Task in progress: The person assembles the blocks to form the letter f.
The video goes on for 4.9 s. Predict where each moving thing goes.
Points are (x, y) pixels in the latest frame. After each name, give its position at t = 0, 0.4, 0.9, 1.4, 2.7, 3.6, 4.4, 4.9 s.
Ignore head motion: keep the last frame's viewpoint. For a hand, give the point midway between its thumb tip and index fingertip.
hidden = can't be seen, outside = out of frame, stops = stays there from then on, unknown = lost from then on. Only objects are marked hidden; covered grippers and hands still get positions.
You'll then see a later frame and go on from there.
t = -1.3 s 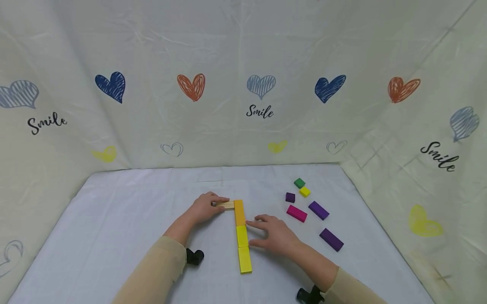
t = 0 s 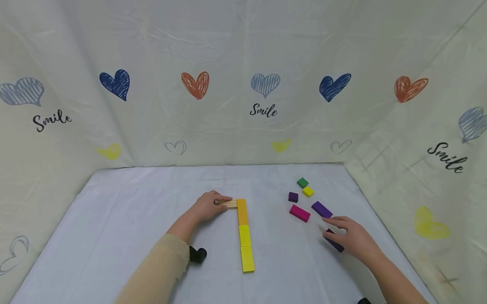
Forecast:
dark purple rectangular block: (334, 241) (333, 240) (334, 235) (321, 222) (259, 204) (254, 203) stops
right hand: (329, 229) (334, 235) (335, 233) (321, 223) (261, 205) (256, 205) (259, 202) (280, 199)

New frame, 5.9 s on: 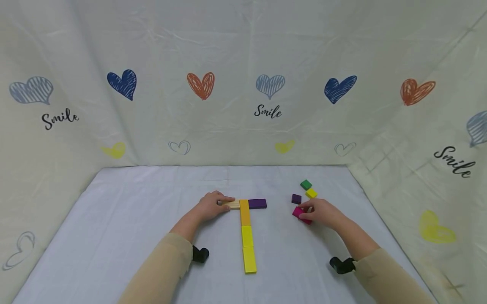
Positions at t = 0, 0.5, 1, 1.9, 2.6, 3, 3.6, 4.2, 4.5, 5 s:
pink rectangular block: (302, 215) (301, 215) (301, 213) (272, 195) (247, 189) (244, 190) stops
right hand: (305, 214) (302, 215) (304, 209) (278, 189) (253, 183) (250, 185) (249, 188) (248, 189) (249, 187) (260, 186)

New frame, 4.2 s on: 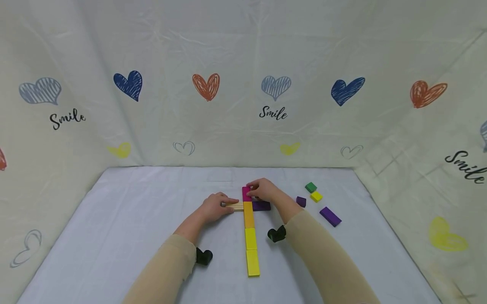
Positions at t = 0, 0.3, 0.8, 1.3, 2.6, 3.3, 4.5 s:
violet rectangular block: hidden hidden hidden hidden (330, 217) (325, 216) (274, 185)
right hand: (252, 191) (253, 189) (264, 188) (289, 193) (334, 212) (331, 209) (281, 179)

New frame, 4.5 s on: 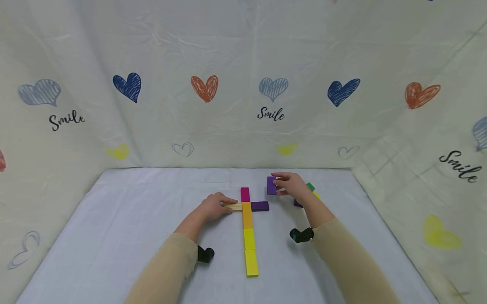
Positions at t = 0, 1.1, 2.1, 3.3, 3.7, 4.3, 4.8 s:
violet rectangular block: (272, 185) (247, 178) stops
right hand: (279, 179) (255, 172) (255, 177) (269, 176) (286, 186) (306, 200) (305, 203)

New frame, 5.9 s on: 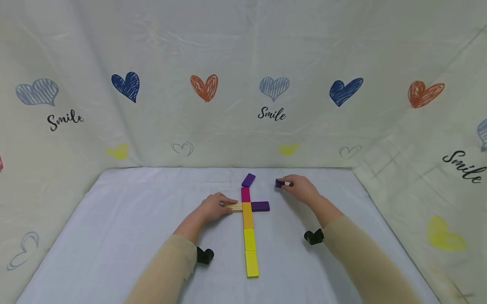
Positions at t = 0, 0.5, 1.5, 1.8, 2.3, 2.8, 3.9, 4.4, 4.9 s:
small purple square block: (279, 183) (268, 175) (259, 173) stops
small green square block: (309, 186) (309, 186) (309, 186) (309, 186) (309, 186) hidden (309, 187) (306, 184) (295, 179)
right hand: (287, 185) (275, 176) (266, 173) (266, 174) (267, 171) (284, 175) (316, 189) (313, 186) (301, 180)

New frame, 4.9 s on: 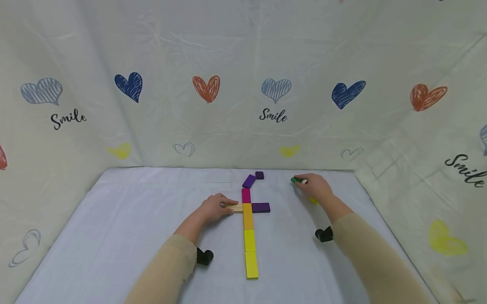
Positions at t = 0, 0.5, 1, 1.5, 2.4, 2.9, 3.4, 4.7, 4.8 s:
small green square block: (296, 180) (280, 177) (276, 177) (277, 178) (272, 178) (272, 177) (272, 179) (268, 177) (268, 178)
right hand: (302, 182) (286, 179) (282, 176) (283, 177) (278, 179) (278, 178) (279, 179) (274, 178) (274, 178)

